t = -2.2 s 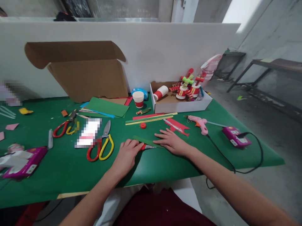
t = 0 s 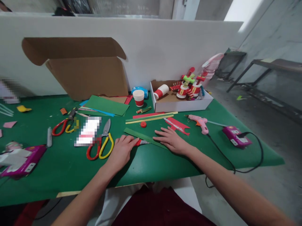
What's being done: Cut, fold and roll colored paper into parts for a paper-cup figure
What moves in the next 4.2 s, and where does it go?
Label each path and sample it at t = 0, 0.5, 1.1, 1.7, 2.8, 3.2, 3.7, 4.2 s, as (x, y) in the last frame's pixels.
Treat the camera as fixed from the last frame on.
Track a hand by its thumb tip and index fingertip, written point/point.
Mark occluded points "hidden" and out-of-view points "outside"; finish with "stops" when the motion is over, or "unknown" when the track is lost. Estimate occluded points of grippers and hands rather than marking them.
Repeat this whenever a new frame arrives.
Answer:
red-handled craft knife: (141, 142) (141, 142) (143, 143) (144, 145) (149, 146) (151, 146) (152, 147) (154, 148)
left hand: (129, 146)/(139, 140) (129, 145)/(139, 140) (132, 146)/(141, 141) (134, 147)/(144, 142) (137, 148)/(148, 143) (140, 148)/(150, 144) (141, 149)/(152, 144) (142, 150)/(153, 145)

